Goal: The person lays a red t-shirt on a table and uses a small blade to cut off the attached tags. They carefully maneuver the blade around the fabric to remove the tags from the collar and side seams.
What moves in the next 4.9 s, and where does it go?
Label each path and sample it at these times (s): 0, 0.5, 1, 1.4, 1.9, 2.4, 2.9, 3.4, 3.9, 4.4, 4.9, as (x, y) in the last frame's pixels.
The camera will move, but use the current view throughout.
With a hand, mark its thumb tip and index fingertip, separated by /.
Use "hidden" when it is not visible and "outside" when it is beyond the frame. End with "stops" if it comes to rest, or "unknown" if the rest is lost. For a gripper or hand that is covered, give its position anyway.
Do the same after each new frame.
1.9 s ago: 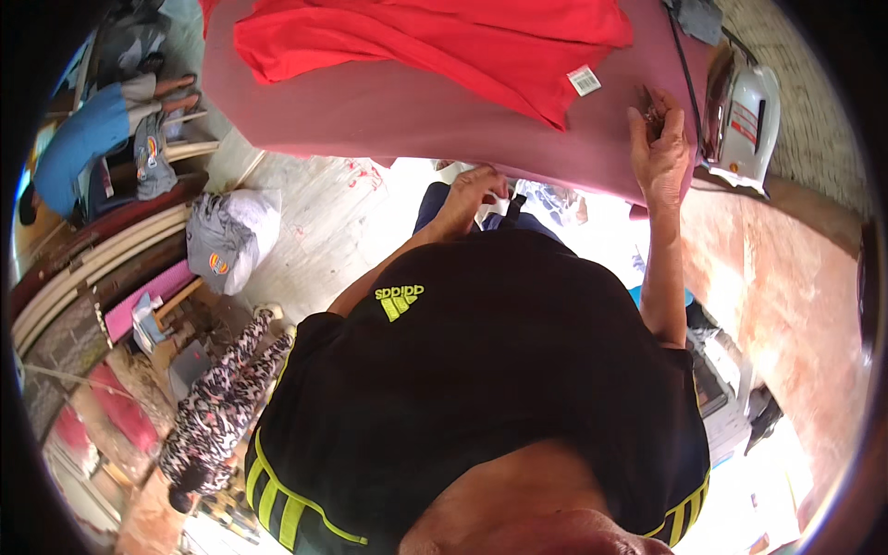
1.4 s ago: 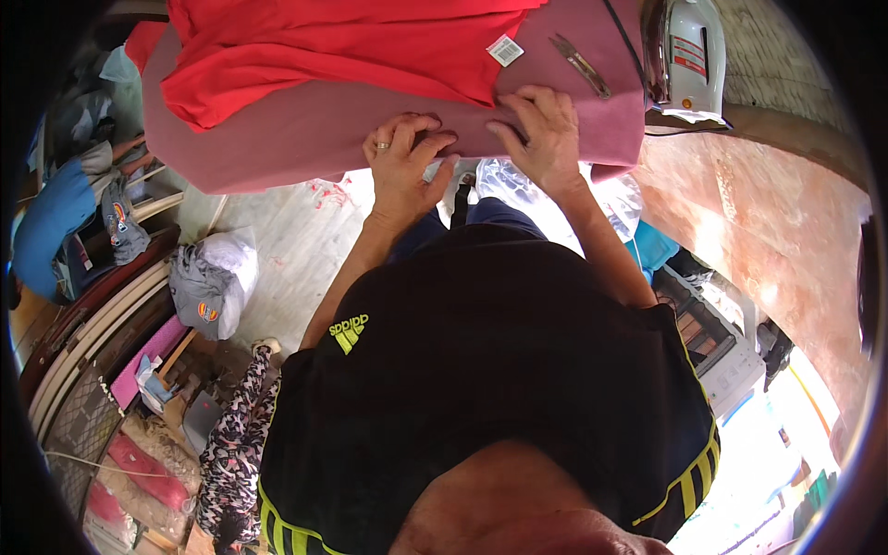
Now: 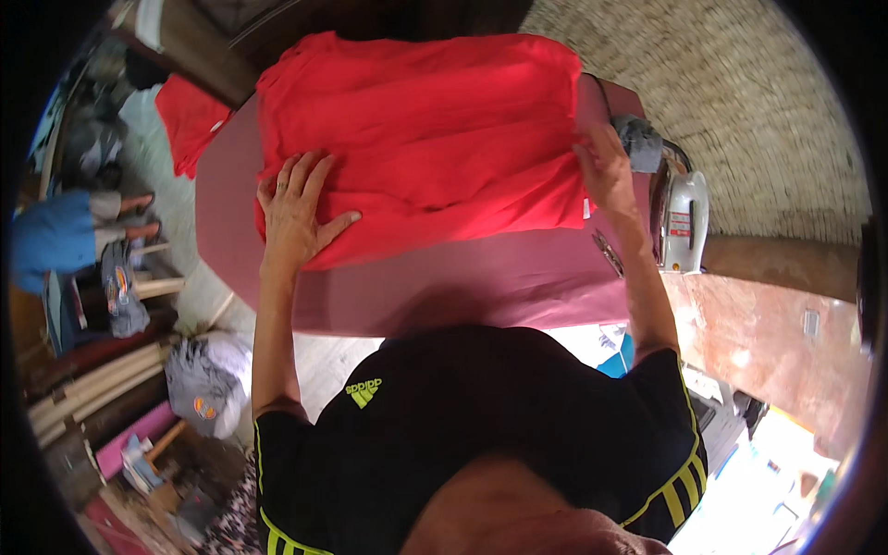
stack of red t-shirts: (423, 139) (427, 153) (425, 185) (413, 190) (424, 188) (539, 447) (674, 511) (503, 420) (580, 442) (567, 446) (569, 409)
left hand: (358, 215)/(331, 156) (359, 247)/(343, 188) (277, 186)/(249, 182) (296, 168)/(295, 161) (153, 227)/(153, 187) (353, 351)/(360, 282) (681, 382)/(703, 328) (491, 352)/(485, 347) (560, 360)/(565, 347) (643, 373)/(639, 353) (519, 367)/(523, 342)
right hand: (574, 149)/(573, 128) (526, 184)/(526, 134) (557, 145)/(584, 129) (545, 135)/(548, 126) (663, 156)/(653, 121) (667, 473)/(668, 462) outside (498, 478)/(497, 469) (565, 509)/(566, 494) (611, 501)/(610, 491) (544, 478)/(543, 470)

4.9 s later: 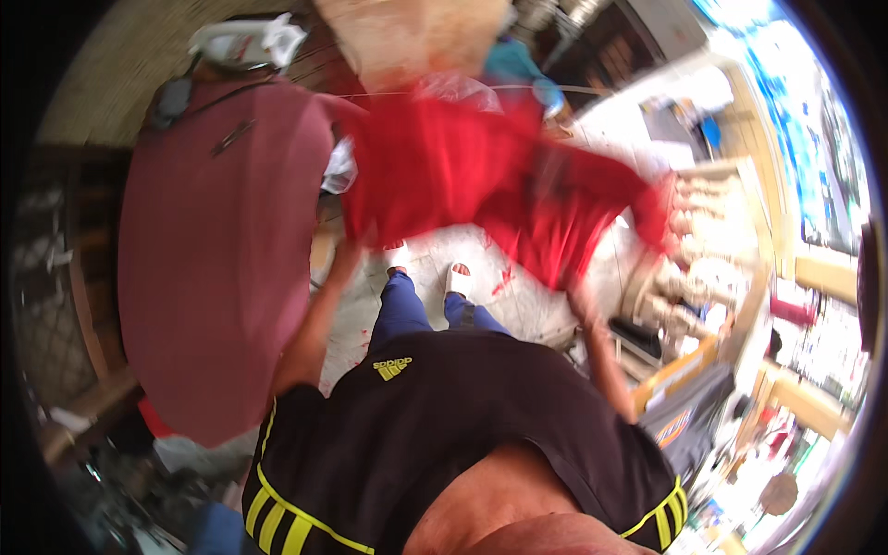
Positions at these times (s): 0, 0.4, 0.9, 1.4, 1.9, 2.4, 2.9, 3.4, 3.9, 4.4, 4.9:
stack of red t-shirts: (486, 180) (446, 273) (167, 334) (74, 360) (177, 285) (175, 287) (182, 284) (184, 274) (155, 267) (162, 287) (173, 285)
left hand: (373, 235)/(358, 217) (359, 297)/(362, 286) (80, 422)/(77, 395) (86, 455)/(81, 442) (200, 399)/(203, 392) (205, 396)/(203, 392) (210, 406)/(206, 402) (194, 334)/(164, 329) (237, 236)/(198, 223) (163, 307)/(169, 304) (253, 257)/(214, 237)
right hand: (585, 247)/(581, 240) (560, 248)/(551, 237) unknown

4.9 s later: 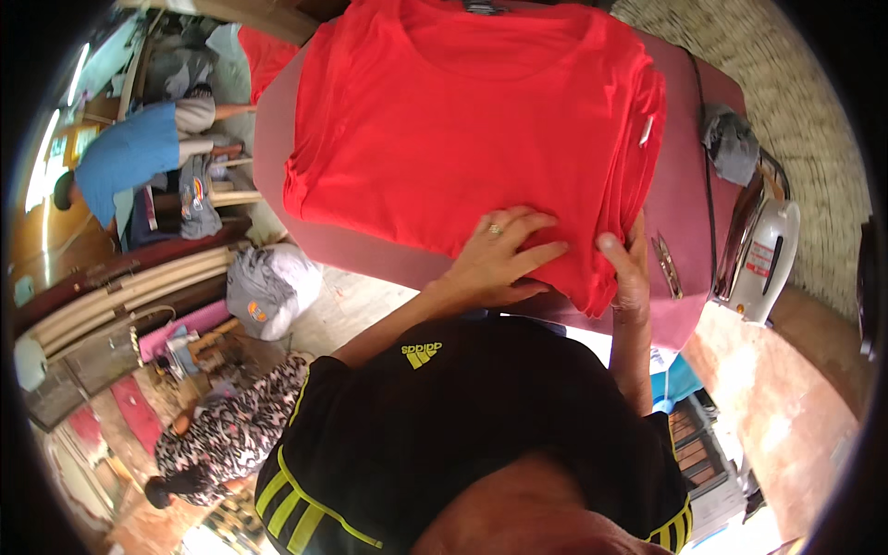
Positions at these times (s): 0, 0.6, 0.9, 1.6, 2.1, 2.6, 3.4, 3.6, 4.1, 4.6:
stack of red t-shirts: (472, 139) (450, 127) (553, 162) (469, 215) (502, 218) (534, 222) (569, 234) (567, 224) (581, 222) (579, 219)
left hand: (528, 282)/(554, 239) (516, 245)/(547, 182) (621, 418)/(698, 397) (366, 257)/(342, 236) (353, 218)/(327, 196) (640, 225)/(651, 223) (626, 226)/(644, 232) (626, 229)/(641, 230) (619, 237)/(629, 240) (624, 255)/(633, 249)
right hand: (608, 228)/(611, 184) (601, 177)/(567, 129) (672, 180)/(631, 93) (446, 162)/(456, 110) (577, 246)/(594, 215) (677, 233)/(686, 228) (662, 254)/(679, 249) (670, 230)/(682, 231) (666, 244)/(680, 233) (659, 240)/(659, 215)

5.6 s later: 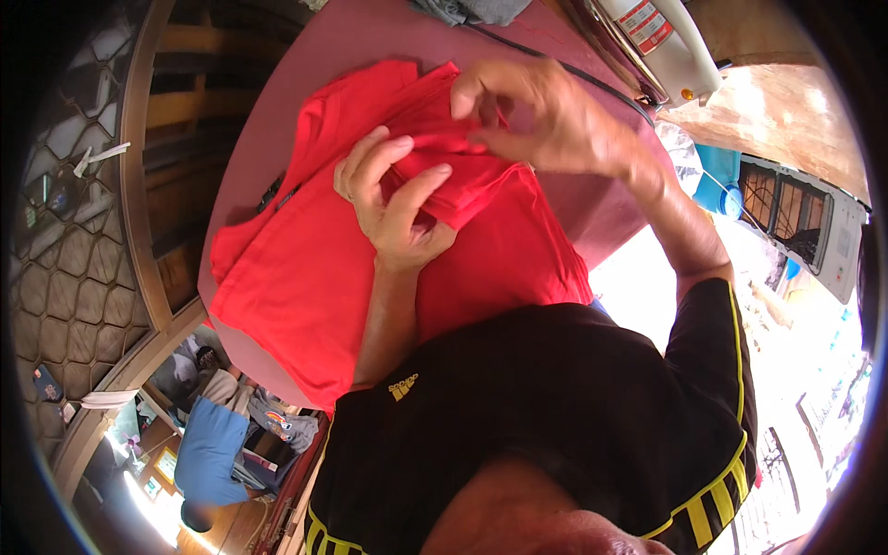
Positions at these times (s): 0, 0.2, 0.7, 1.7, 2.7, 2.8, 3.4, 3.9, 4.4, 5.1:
right hand: (473, 139)/(464, 110) (480, 147)/(479, 123) (483, 44)/(485, 43) (720, 192)/(718, 193) (479, 101)/(481, 84) (479, 98)/(478, 84) (492, 174)/(486, 164) (471, 96)/(477, 75) (484, 170)/(483, 152) (457, 94)/(467, 82)

